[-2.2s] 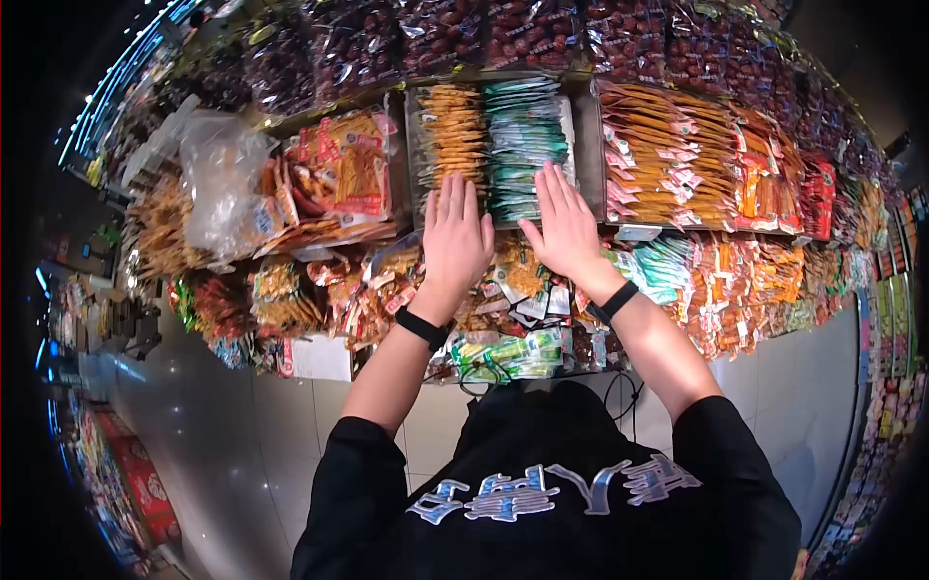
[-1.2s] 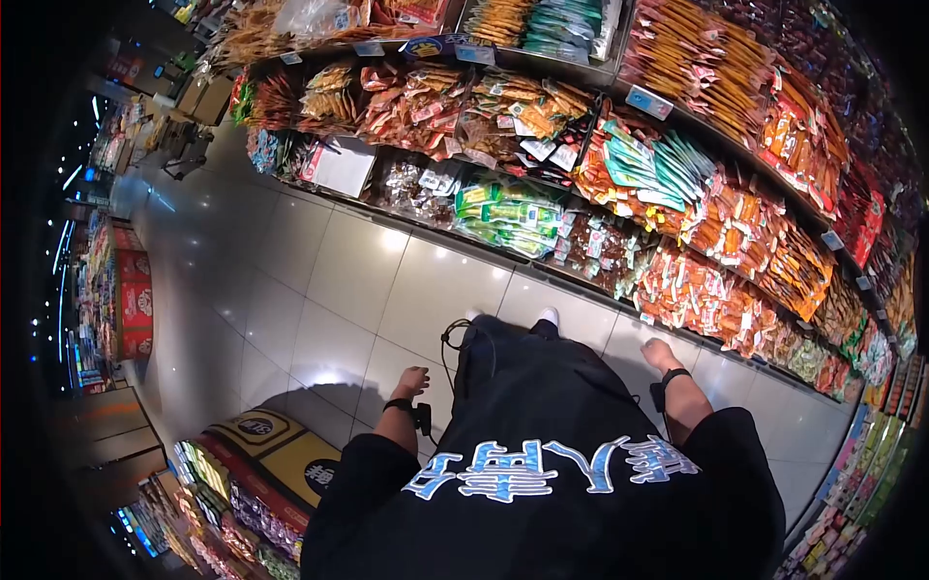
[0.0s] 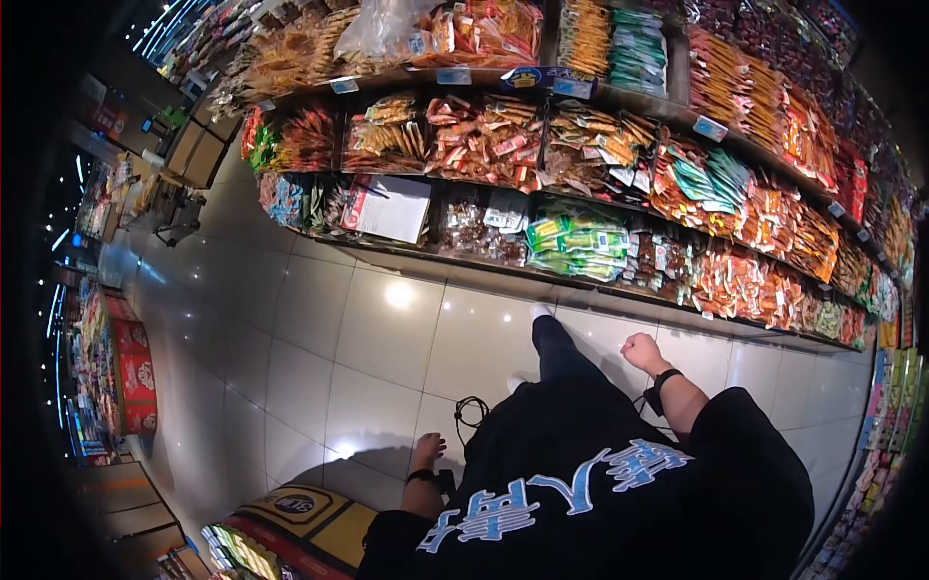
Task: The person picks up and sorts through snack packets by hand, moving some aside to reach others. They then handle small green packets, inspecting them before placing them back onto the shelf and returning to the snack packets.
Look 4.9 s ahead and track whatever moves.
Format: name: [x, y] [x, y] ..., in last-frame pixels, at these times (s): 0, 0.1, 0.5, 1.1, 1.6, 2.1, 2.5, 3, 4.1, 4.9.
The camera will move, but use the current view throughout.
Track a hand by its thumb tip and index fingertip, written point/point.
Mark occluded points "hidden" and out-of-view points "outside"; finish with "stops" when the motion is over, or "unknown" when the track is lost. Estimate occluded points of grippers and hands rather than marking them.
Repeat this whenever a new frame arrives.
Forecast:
left hand: [438, 433]/[440, 434] [438, 415]/[441, 415] [443, 347]/[444, 350] [433, 292]/[432, 299] [424, 271]/[423, 280] [444, 255]/[441, 266] [464, 278]/[464, 288] [491, 324]/[489, 331] [505, 307]/[502, 314] [517, 231]/[511, 231]
right hand: [630, 352]/[626, 354] [625, 338]/[623, 343] [618, 244]/[616, 248] [616, 219]/[615, 224] [607, 260]/[607, 265] [644, 263]/[643, 264] [642, 152]/[652, 135] [695, 153]/[703, 139] [729, 182]/[736, 162] [740, 178]/[749, 161]

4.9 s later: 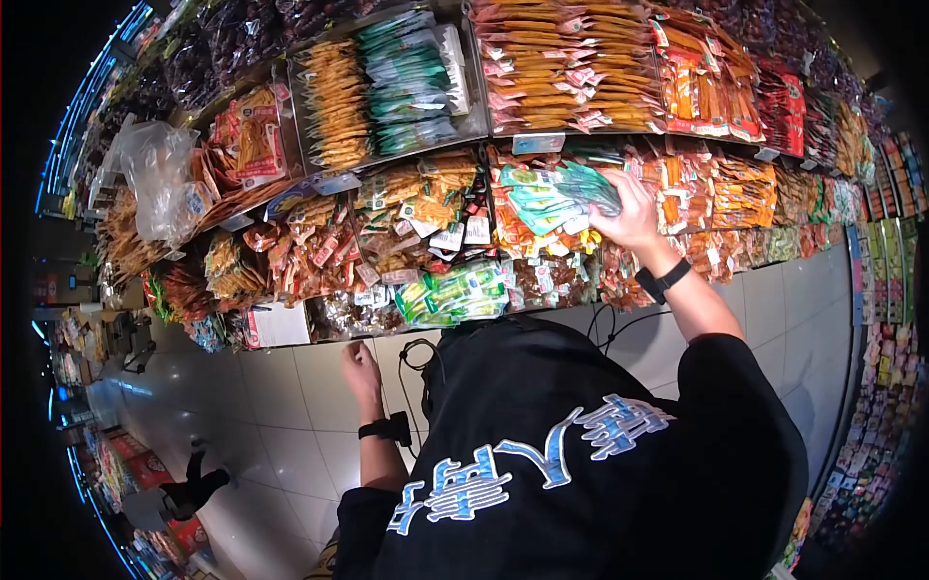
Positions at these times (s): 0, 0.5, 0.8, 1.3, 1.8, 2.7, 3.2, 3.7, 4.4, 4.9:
stack of green snack packets: [589, 188] [449, 215] [413, 216] [403, 202] [358, 201] [447, 108] [455, 80] [458, 89] [462, 101] [462, 101]
left hand: [362, 345]/[360, 342] [416, 225]/[452, 203] [404, 233]/[399, 209] [375, 217]/[369, 197] [350, 215]/[357, 205] [351, 184]/[341, 151] [362, 192]/[356, 162] [364, 195]/[358, 167] [388, 238]/[396, 230] [467, 279]/[469, 267]
right hand: [595, 203]/[605, 175] [458, 215]/[443, 190] [416, 227]/[408, 206] [398, 204]/[402, 179] [450, 97]/[465, 69] [425, 120]/[452, 88] [438, 103]/[462, 64] [412, 98]/[449, 59] [544, 219]/[542, 179] [553, 212]/[536, 177]

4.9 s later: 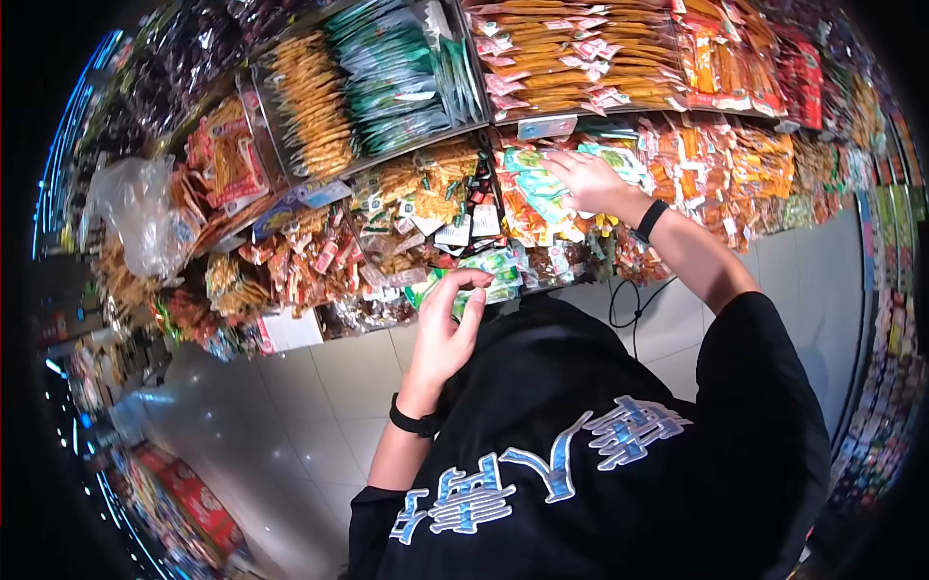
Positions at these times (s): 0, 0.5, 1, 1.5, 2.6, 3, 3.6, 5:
stack of green snack packets: [537, 183] [542, 186] [558, 193] [468, 214] outside [404, 6] [435, 19] [435, 19]
left hand: [480, 293]/[481, 279] [528, 301]/[528, 288] [519, 258]/[493, 232] [463, 224]/[451, 199] [374, 176]/[353, 142] [379, 173]/[361, 139] [384, 172]/[363, 137] [412, 193]/[387, 155]
right hand: [566, 197]/[545, 160] [554, 193]/[535, 150] [560, 224]/[541, 175] [471, 227]/[452, 193] [401, 14]/outside [387, 17]/outside [351, 33]/outside [623, 220]/[613, 186]

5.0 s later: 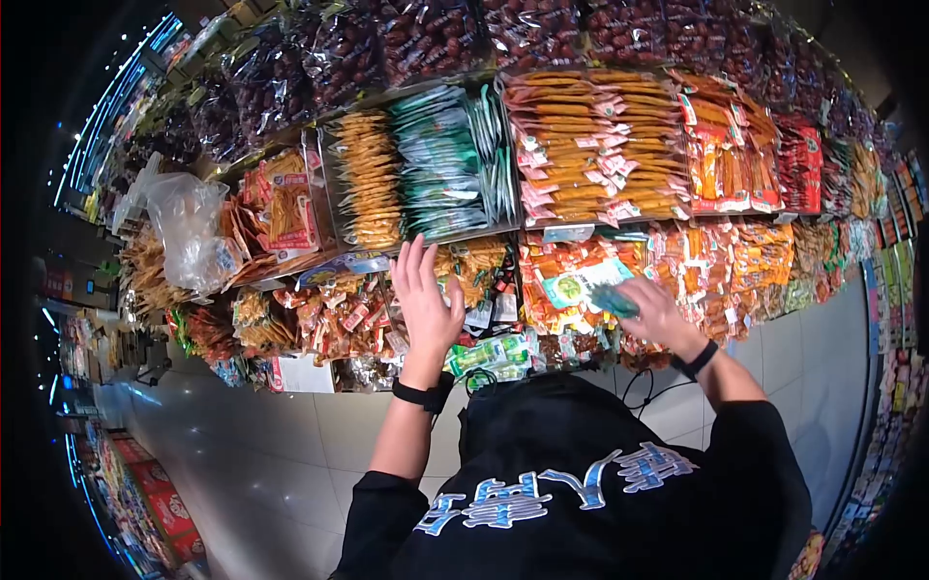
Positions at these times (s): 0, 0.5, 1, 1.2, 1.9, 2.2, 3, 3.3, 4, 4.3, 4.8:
small bunch of green snack packets: [614, 300] [495, 132] [482, 123] [486, 119] [479, 118] [479, 126] [480, 129] [501, 127] [486, 141] [485, 135] [495, 168]
right hand: [626, 316]/[619, 287] [480, 158]/[505, 104] [468, 155]/[482, 110] [472, 149]/[489, 107] [468, 136]/[476, 94] [463, 149]/[471, 132] [464, 141]/[475, 106] [462, 168]/[481, 131] [485, 181]/[485, 136] [486, 168]/[489, 129] [489, 171]/[505, 132]

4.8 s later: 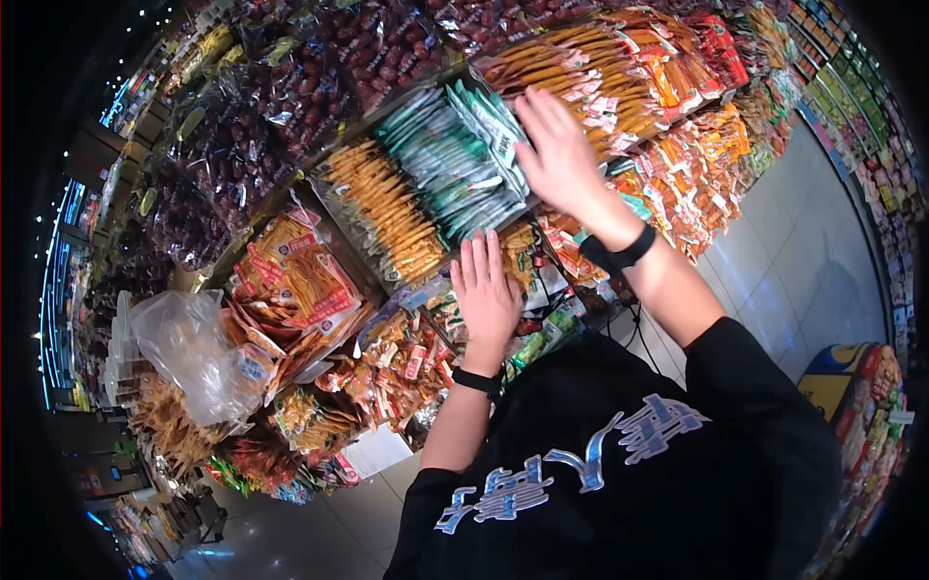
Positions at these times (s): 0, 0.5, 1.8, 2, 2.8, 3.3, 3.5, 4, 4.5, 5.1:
green and white snack packets: [633, 207] [611, 226] [652, 212] [627, 239] [599, 302] [597, 265] [577, 284] [516, 305] [459, 223] [462, 197]
few green snack packets: hidden hidden hidden hidden [633, 182] [605, 224] [592, 240] [494, 263] [452, 209] [455, 182]
left hand: [504, 275]/[488, 232] [513, 273]/[486, 229] [614, 226]/[604, 211] [626, 236]/[604, 229] [595, 306]/[582, 294] [592, 264]/[584, 245] [567, 288]/[564, 262] [488, 302]/[475, 286] [449, 262]/[412, 241] [463, 204]/[434, 185]
right hand: [521, 142]/[523, 102] [642, 224]/[625, 205] [655, 195]/[636, 184] [633, 219]/[611, 208] [645, 182]/[636, 171] [614, 220]/[599, 214] [595, 251]/[579, 229] [517, 317]/[514, 275] [489, 211]/[449, 185] [486, 205]/[468, 166]

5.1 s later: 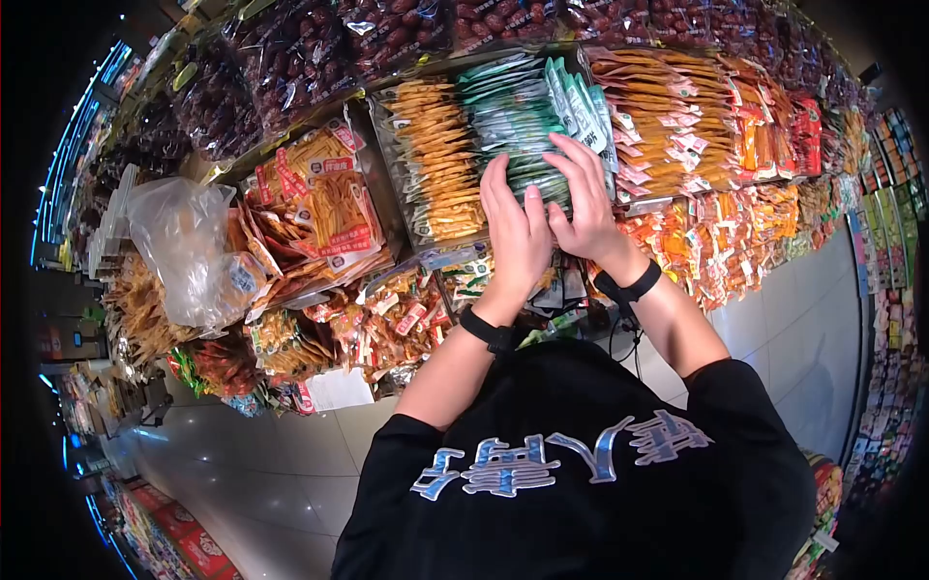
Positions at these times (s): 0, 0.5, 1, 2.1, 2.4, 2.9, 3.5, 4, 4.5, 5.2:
green and white snack packets: [534, 181] [532, 169] [534, 158] [581, 198] [585, 190] [576, 181] [560, 172] [560, 177] [568, 181] [558, 182]
left hand: [529, 188]/[505, 156] [534, 180]/[505, 144] [535, 175]/[524, 142] [579, 222]/[567, 178] [593, 209]/[575, 171] [604, 203]/[592, 176] [593, 192]/[567, 187] [595, 207]/[578, 176] [592, 215]/[584, 190] [595, 181]/[571, 144]
right hand: [553, 198]/[552, 153] [554, 165]/[548, 148] [551, 160]/[546, 139] [684, 261]/[681, 242] [714, 286]/[713, 268] [736, 293]/[737, 278] [729, 286]/[731, 271] [714, 283]/[713, 267] stops

